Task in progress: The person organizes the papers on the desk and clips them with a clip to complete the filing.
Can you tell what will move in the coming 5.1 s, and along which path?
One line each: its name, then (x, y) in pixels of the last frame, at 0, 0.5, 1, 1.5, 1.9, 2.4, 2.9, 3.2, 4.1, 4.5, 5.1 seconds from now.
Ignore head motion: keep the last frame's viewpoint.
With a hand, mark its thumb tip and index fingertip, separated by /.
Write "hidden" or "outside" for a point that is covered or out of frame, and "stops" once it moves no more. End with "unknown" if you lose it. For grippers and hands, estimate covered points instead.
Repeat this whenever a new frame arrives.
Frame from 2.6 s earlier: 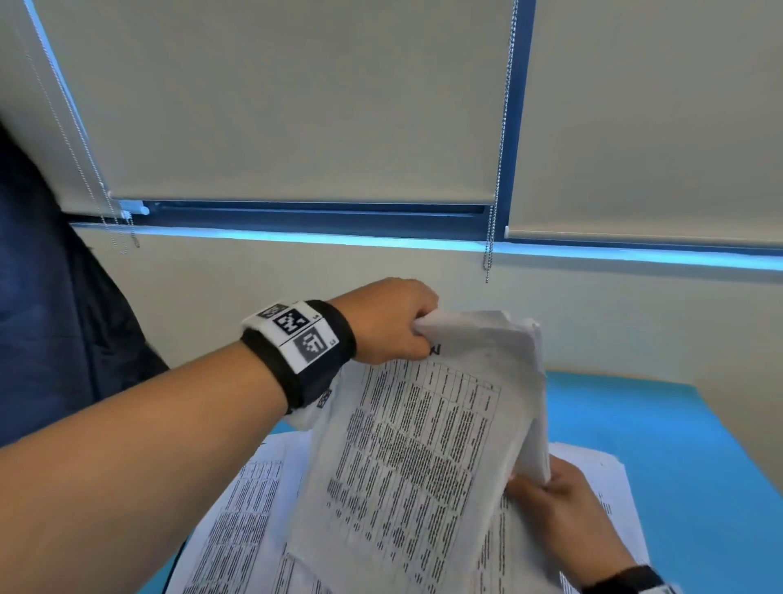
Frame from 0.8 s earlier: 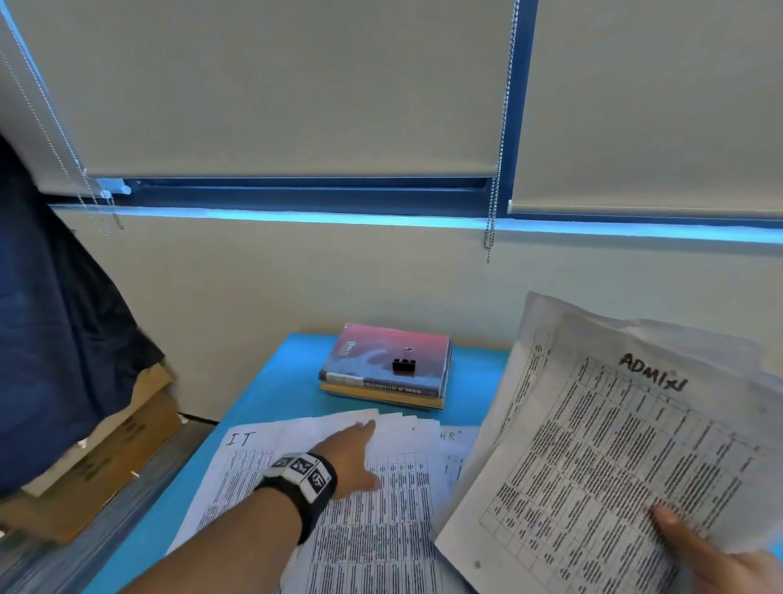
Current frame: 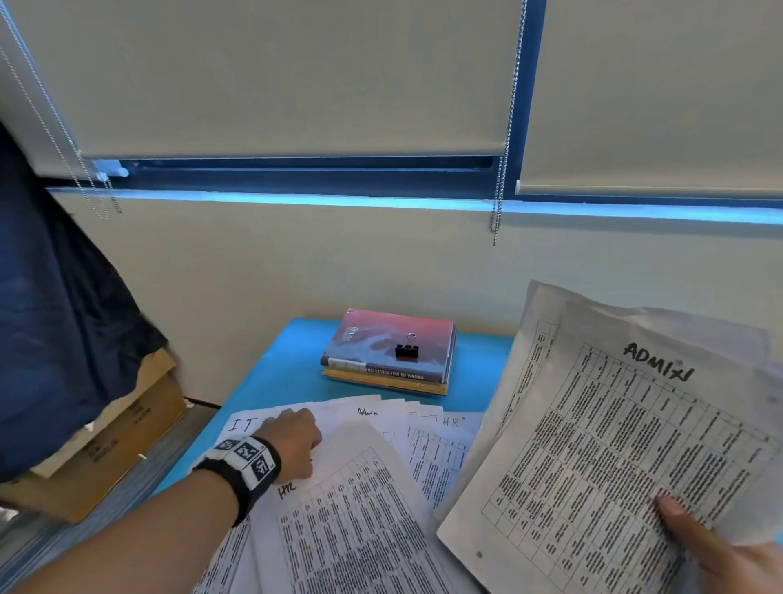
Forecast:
thick stack of printed papers: hidden hidden hidden (599, 408) (620, 386) (481, 438) (440, 418) (436, 424) (446, 355) (411, 427) (419, 429)
printed sheets marked HR: hidden hidden hidden (352, 451) (444, 463) (462, 459) (440, 435) (436, 438) hidden hidden hidden

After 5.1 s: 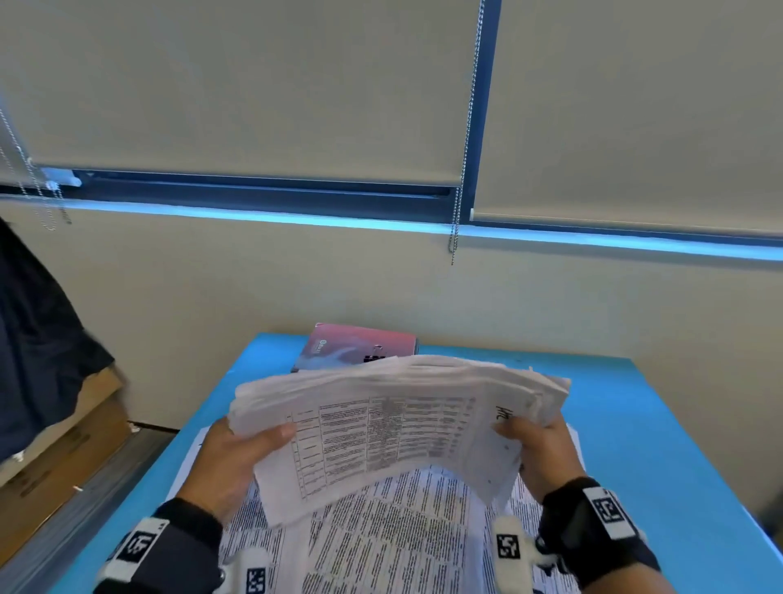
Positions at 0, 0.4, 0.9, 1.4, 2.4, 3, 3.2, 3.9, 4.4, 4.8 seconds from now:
thick stack of printed papers: (391, 426) (384, 441) (382, 438) (372, 423) (371, 420) (377, 368) (377, 419) (452, 390) hidden hidden
left hand: (303, 438)/(293, 405) (293, 445)/(290, 403) (290, 446)/(295, 415) (278, 423)/(278, 391) (329, 394)/(332, 297) (313, 347)/(316, 332) (331, 415)/(334, 394) (302, 403)/(305, 371) unknown
right hand: (492, 428)/(490, 400) (505, 447)/(475, 425) (498, 444)/(477, 420) (485, 403)/(478, 374) (446, 397)/(459, 408) (419, 376)/(414, 358) (415, 430)/(409, 416) (489, 393)/(487, 411) unknown

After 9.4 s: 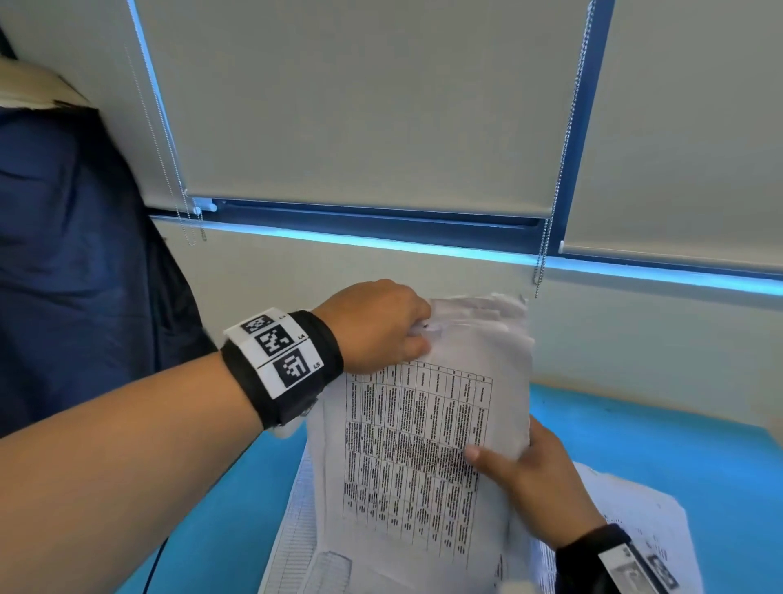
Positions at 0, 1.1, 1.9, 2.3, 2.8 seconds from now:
thick stack of printed papers: (428, 441) (434, 443) (433, 443) (437, 437) (334, 380)
printed sheets marked IT: (418, 453) (432, 449) (431, 446) (435, 439) hidden
left hand: (429, 336)/(403, 338) (374, 389)/(380, 376) (377, 468)/(377, 434) (390, 456)/(392, 442) (315, 415)/(318, 402)
right hand: (465, 448)/(470, 422) (493, 412)/(492, 401) (499, 467)/(490, 436) (492, 476)/(479, 454) (487, 467)/(489, 452)

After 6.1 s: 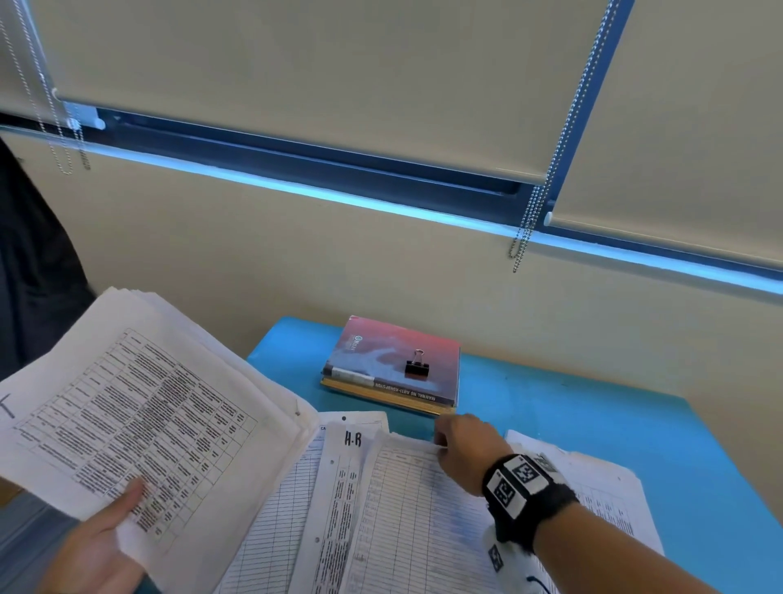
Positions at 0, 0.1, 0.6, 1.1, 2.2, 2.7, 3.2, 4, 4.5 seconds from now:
thick stack of printed papers: hidden (153, 436) (200, 369) (319, 382) (404, 450) (237, 416) (235, 422) (239, 424) (251, 426)
sheets with blank ruled form on top: hidden (419, 519) (444, 540) (457, 487) (438, 478) (252, 412) (248, 418) (254, 419) (264, 422)
printed table sheets: (599, 496) (599, 496) (599, 496) (599, 496) (599, 496) (599, 496) (592, 532) (543, 540) (547, 549)

